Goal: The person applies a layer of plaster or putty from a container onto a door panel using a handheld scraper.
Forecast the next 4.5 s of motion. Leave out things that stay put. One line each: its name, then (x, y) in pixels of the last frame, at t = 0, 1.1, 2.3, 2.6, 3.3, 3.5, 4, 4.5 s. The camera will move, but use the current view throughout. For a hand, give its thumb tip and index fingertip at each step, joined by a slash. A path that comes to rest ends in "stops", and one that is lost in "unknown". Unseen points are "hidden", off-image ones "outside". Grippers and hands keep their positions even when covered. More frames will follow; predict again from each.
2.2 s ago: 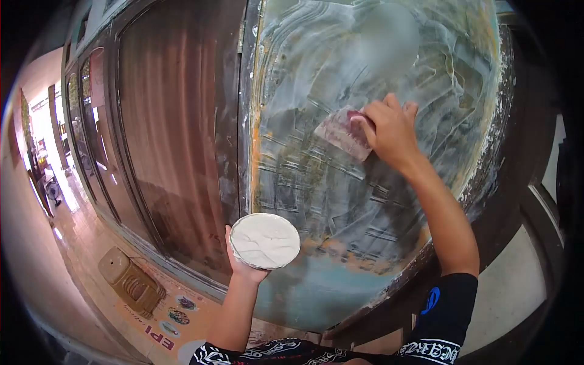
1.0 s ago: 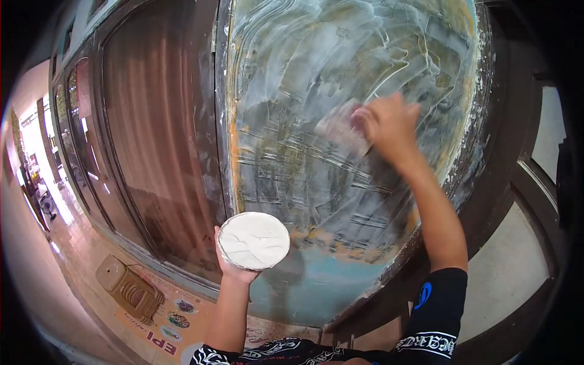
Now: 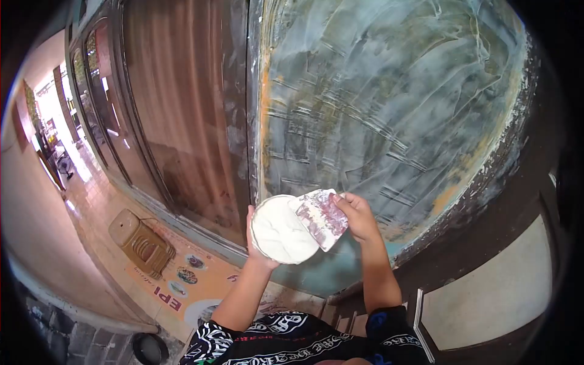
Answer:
round tub of white putty: (281, 230) (268, 251) (312, 265) (322, 266) (321, 267) (320, 267) (308, 264) (297, 260)
putty-stained maroon scraper: (322, 217) (309, 214) (330, 262) (340, 263) (340, 265) (335, 263) (327, 260) (319, 254)
left hand: (249, 206)/(288, 198) (231, 232)/(265, 222) (287, 245)/(322, 239) (300, 246)/(335, 241) unknown
right hand: (335, 197)/(330, 202) (325, 206)/(320, 205) (344, 249)/(342, 240) (354, 252)/(353, 241) (356, 252)/(354, 244) (349, 250)/(348, 242) (341, 246)/(337, 239) (334, 244)/(333, 233)

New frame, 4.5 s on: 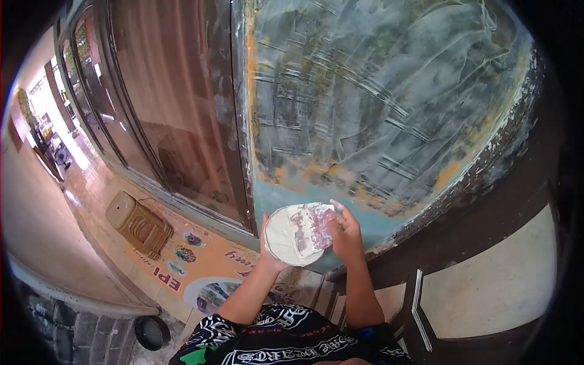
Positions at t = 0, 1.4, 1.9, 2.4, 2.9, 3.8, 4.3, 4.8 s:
round tub of white putty: (289, 235) hidden (229, 215) (221, 213) (221, 212) (234, 216) stops
putty-stained maroon scraper: (312, 229) (272, 173) (270, 169) (265, 174) (261, 174) (294, 120) (282, 136) (286, 170)
right hand: (328, 219)/(327, 206) (280, 170)/(284, 168) (278, 171)/(282, 169) (274, 175)/(276, 173) (273, 172)/(277, 171) (306, 124)/(313, 122) (298, 129)/(305, 129) (299, 170)/(304, 169)

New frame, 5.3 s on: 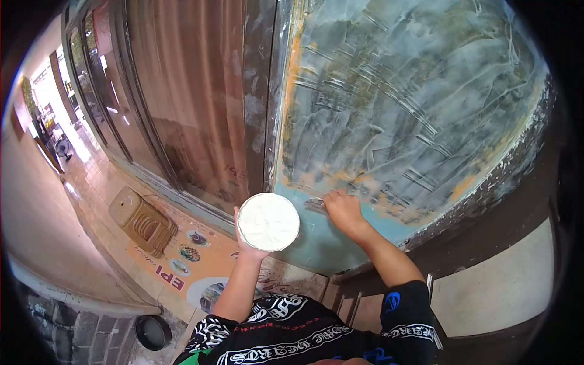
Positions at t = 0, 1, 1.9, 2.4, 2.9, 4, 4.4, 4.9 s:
round tub of white putty: (268, 222) (274, 229) (295, 248) (307, 249) (322, 260) (267, 235) (256, 215) (280, 215)
putty-stained maroon scraper: (316, 202) (388, 128) (349, 187) (358, 206) (337, 231) (293, 209) (277, 202) (286, 186)
left hand: (235, 209)/(267, 199) (241, 217)/(272, 206) (262, 238)/(291, 223) (274, 237)/(306, 224) (293, 239)/(324, 231) (239, 212)/(273, 204) (231, 193)/(266, 185) unknown
right hand: (329, 205)/(329, 202) (405, 139)/(409, 140) (358, 191)/(363, 190) (376, 203)/(379, 202) (348, 217)/(345, 220) (305, 192)/(302, 193) (291, 188)/(289, 188) (300, 173)/(299, 176)

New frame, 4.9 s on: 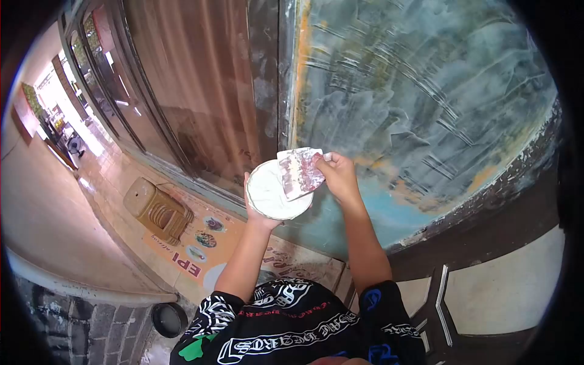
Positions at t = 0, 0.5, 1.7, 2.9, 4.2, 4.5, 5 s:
round tub of white putty: (295, 203) (320, 202) (394, 222) (357, 198) (310, 186) (304, 184) (312, 200)
putty-stained maroon scraper: (300, 172) (344, 191) (414, 223) (383, 199) (339, 194) (335, 184) (340, 190)
right hand: (314, 158)/(314, 161) (359, 181)/(359, 181) (427, 217)/(425, 217) (401, 191)/(398, 191) (361, 183)/(358, 184) (351, 171)/(349, 172) (353, 172)/(348, 172)

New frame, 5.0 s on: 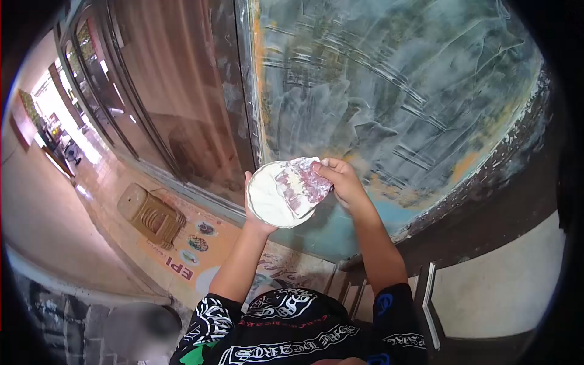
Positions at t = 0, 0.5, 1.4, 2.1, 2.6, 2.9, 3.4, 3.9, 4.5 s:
round tub of white putty: (276, 195) hidden hidden (292, 220) (276, 210) (280, 197) (273, 193) (269, 194) (268, 198)
putty-stained maroon scraper: (304, 185) (309, 208) (323, 220) (313, 208) (299, 198) (296, 147) (270, 103) (275, 128) (282, 96)
right hand: (316, 166)/(312, 168) (322, 192)/(319, 191) (332, 205)/(336, 208) (324, 195)/(323, 194) (309, 184)/(310, 184) (309, 134)/(312, 136) (281, 98)/(285, 95) (287, 117)/(288, 116) (295, 88)/(295, 84)

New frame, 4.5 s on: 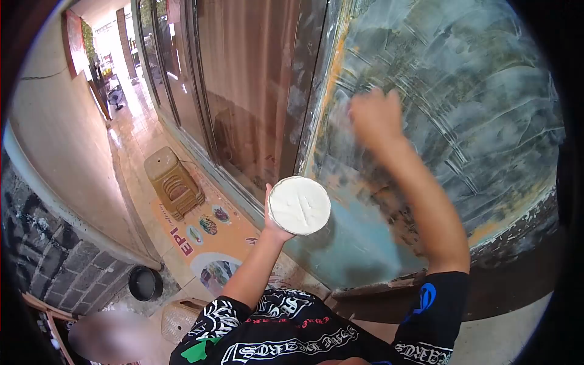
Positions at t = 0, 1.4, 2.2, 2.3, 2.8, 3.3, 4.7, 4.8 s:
round tub of white putty: (299, 205) (291, 206) (283, 203) (284, 203) (289, 203) hidden (287, 202) (288, 201)
putty-stained maroon scraper: (345, 117) (351, 95) (330, 173) (340, 157) (343, 141) (379, 90) (368, 143) (375, 135)
left hand: (266, 186)/(301, 181) (259, 189)/(292, 181) (248, 187)/(281, 177) (249, 186)/(282, 177) (254, 187)/(287, 178) unknown
right hand: (359, 114)/(359, 110) (361, 93)/(369, 93) (342, 170)/(343, 169) (354, 158)/(356, 157) (359, 139)/(360, 135) (397, 74)/(404, 72) (387, 141)/(387, 139) (394, 133)/(393, 131)

